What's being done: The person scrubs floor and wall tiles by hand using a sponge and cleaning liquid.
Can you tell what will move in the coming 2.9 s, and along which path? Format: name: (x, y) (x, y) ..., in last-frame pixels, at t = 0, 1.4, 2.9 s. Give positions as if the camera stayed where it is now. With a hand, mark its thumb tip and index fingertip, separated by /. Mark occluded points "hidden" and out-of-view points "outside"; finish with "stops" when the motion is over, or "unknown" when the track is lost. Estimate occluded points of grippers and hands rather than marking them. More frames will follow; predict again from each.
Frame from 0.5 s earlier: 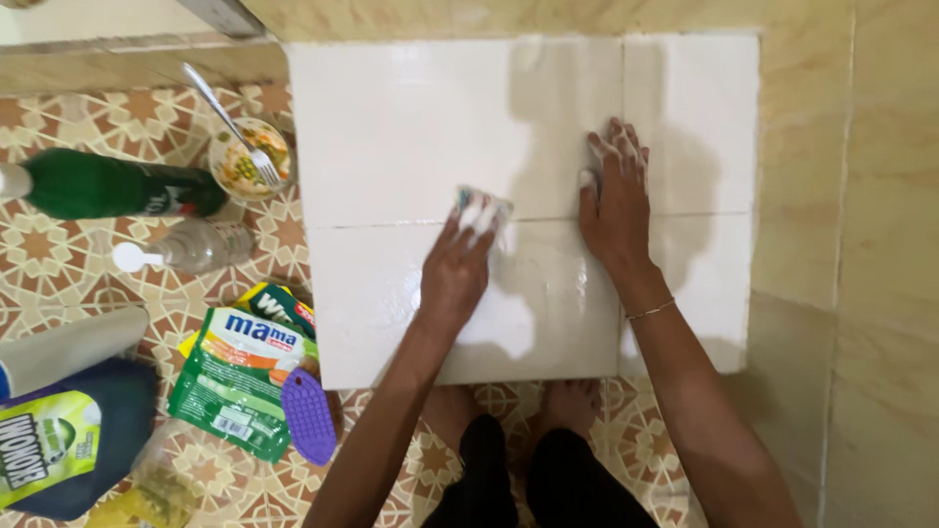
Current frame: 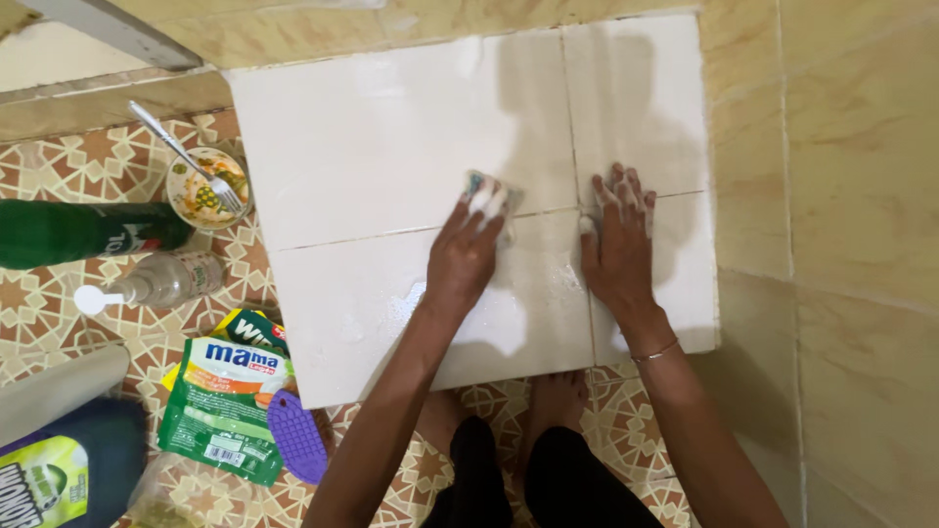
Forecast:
soapy green sponge: (491, 198) (559, 213) (567, 157)
left hand: (478, 220)/(505, 208) (537, 245)/(572, 231) (550, 194)/(576, 177)
right hand: (590, 224)/(598, 178) (618, 239)/(607, 192) (619, 241)/(610, 188)

